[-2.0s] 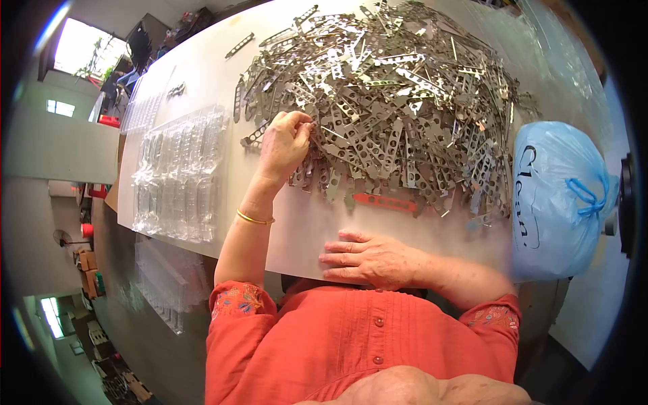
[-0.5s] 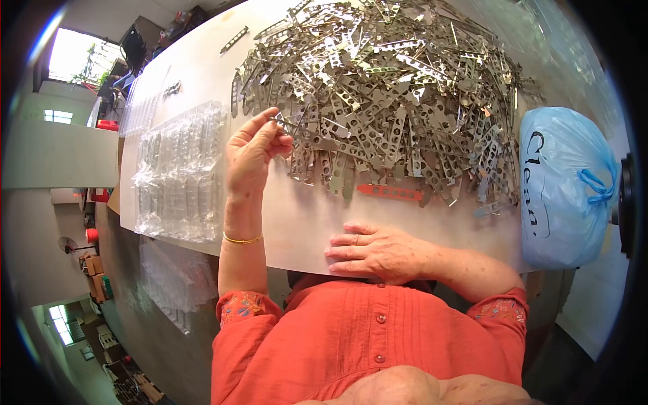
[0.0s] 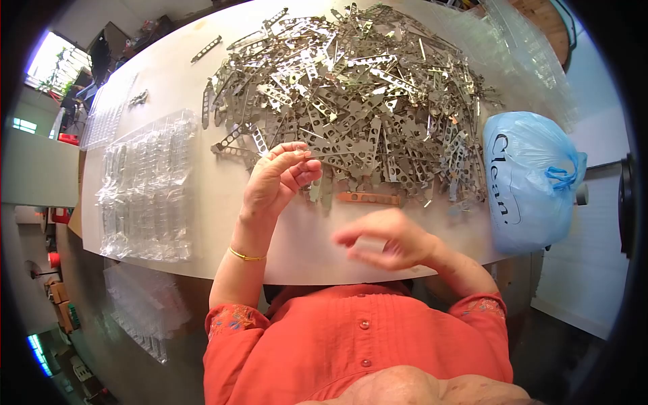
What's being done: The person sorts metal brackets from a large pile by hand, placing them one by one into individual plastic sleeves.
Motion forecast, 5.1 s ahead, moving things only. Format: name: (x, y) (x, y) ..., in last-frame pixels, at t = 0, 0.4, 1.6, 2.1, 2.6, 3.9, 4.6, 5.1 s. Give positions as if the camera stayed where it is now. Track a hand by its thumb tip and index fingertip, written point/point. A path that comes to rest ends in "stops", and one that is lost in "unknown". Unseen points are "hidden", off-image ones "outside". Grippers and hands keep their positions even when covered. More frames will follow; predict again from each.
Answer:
perforated metal bracket: (310, 159) (334, 169) (356, 176) (349, 210) (296, 165) (286, 159) (285, 160) (291, 161)
perforated metal bracket: hidden (334, 169) (356, 176) (359, 199) (375, 164) (300, 142) (302, 151) (305, 168)
left hand: (298, 152)/(304, 143) (303, 162)/(312, 150) (318, 178)/(332, 192) (353, 218)/(365, 216) (295, 133)/(304, 146) (283, 140)/(297, 141) (293, 142)/(302, 148) (300, 147)/(310, 143)
right hand: (358, 255)/(344, 240) (369, 178)/(362, 164) (405, 159)/(390, 172) (370, 191)/(369, 196) (380, 164)/(383, 161) (316, 168)/(320, 162) (313, 183)/(317, 173) (312, 193)/(302, 188)

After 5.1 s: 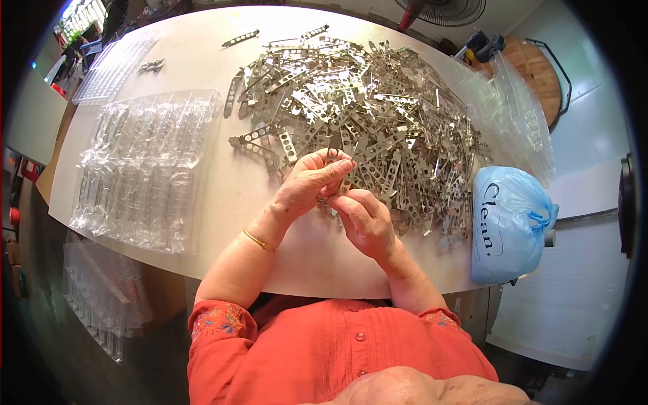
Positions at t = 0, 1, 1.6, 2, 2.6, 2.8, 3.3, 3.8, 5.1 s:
perforated metal bracket: (332, 172) (341, 178) (349, 182) stops
perforated metal bracket: (344, 182) (363, 181) (363, 186) stops
right hand: (343, 206)/(340, 200) (364, 190)/(365, 193) stops

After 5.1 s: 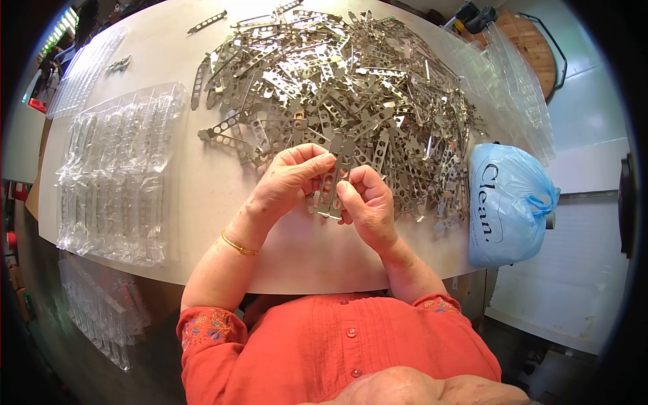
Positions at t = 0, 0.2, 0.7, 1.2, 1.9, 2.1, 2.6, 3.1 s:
right hand: (343, 184)/(347, 188) (343, 184)/(347, 188) (341, 184)/(343, 185) (342, 183)/(343, 179) (353, 178)/(358, 179) stops

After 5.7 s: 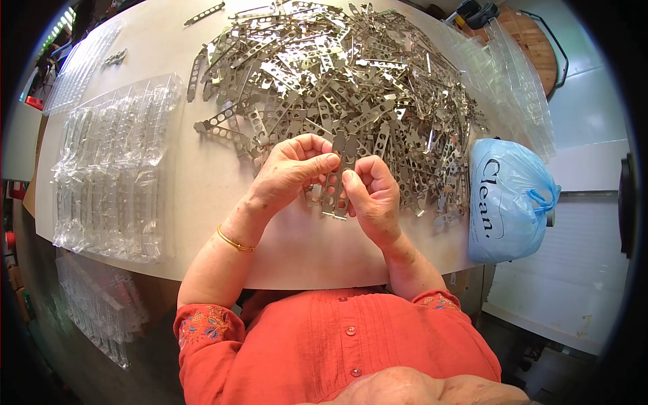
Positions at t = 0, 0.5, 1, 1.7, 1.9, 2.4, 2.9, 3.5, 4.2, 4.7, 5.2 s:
perforated metal bracket: (332, 177) (333, 178) (331, 179) (331, 175) (333, 177) (324, 187) (325, 187) (326, 189) (333, 181) (352, 170) (349, 171)
perforated metal bracket: (345, 177) (346, 177) (344, 180) (346, 176) (348, 177) (346, 182) (343, 179) (346, 181) (340, 176) (356, 167) (351, 169)
left hand: (336, 156)/(333, 151) (334, 157)/(333, 153) (335, 156)/(333, 153) (332, 155)/(329, 151) (329, 153)/(322, 153) (334, 156)/(325, 156) (338, 161)/(334, 162) (337, 159)/(336, 158) (342, 161)/(335, 157) (347, 163)/(348, 166) (345, 170)/(342, 176)
right hand: (348, 174)/(354, 178) (349, 174)/(355, 178) (349, 173)/(354, 175) (350, 173)/(356, 176) (355, 171)/(359, 174) (359, 170)/(364, 173) (352, 175)/(355, 177) (350, 171)/(352, 173) (344, 177)/(343, 178) (357, 174)/(355, 170) (357, 174)/(356, 162)

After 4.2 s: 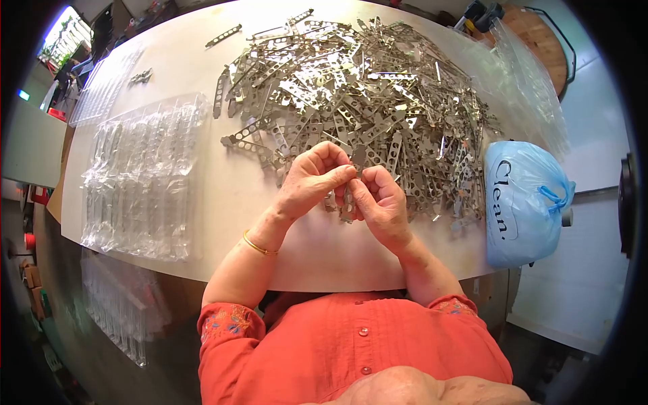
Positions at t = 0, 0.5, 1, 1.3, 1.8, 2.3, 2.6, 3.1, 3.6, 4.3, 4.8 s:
perforated metal bracket: (347, 187) (364, 176) (361, 177) (365, 180) (363, 183) (362, 184) (360, 185) (361, 180) (366, 179) (360, 170) (363, 170)
perforated metal bracket: (353, 182) (367, 173) (363, 175) (367, 179) (365, 182) (364, 183) (362, 185) (363, 180) (366, 179) (360, 170) (363, 170)
left hand: (354, 168)/(349, 165) (358, 169)/(360, 172) (356, 176)/(355, 182) (358, 180)/(357, 184) (360, 182)/(355, 188) (361, 185)/(353, 191) (361, 186)/(352, 192) (358, 171)/(357, 181) (366, 181)/(368, 181) (362, 172)/(365, 182) (364, 172)/(367, 182)
right hand: (357, 183)/(357, 185) (369, 180)/(367, 176) (368, 180)/(367, 169) (378, 174)/(391, 139) (374, 175)/(382, 142) (374, 176)/(378, 146) (374, 173)/(371, 157) (382, 168)/(380, 161) (377, 171)/(380, 164) (566, 206)/(568, 199) (558, 188)/(560, 185)

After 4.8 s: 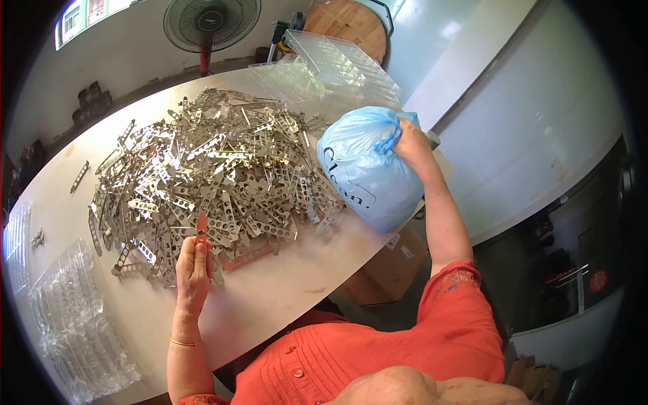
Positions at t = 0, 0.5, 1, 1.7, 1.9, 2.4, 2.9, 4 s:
perforated metal bracket: (202, 241) (203, 241) (203, 241) (203, 256) (203, 263) (176, 251) (180, 247) (183, 244)
perforated metal bracket: (202, 241) (203, 241) (203, 241) (203, 256) (203, 263) (176, 251) (180, 247) (183, 244)
clear plastic sleeve: hidden hidden hidden (322, 145) (242, 203) (207, 225) (209, 237) (210, 240)
left hand: (203, 242)/(212, 248) (204, 243)/(212, 248) (204, 243)/(212, 247) (200, 246)/(209, 251) (200, 252)/(210, 256) (170, 241)/(184, 243) (174, 241)/(186, 242) (180, 242)/(193, 246)
right hand: (391, 130)/(395, 126) (383, 127)/(386, 129) (400, 124)/(401, 120) (398, 114)/(397, 112) (300, 176)/(304, 170) (254, 228)/(253, 225) (319, 309)/(317, 316) (459, 307)/(468, 344)

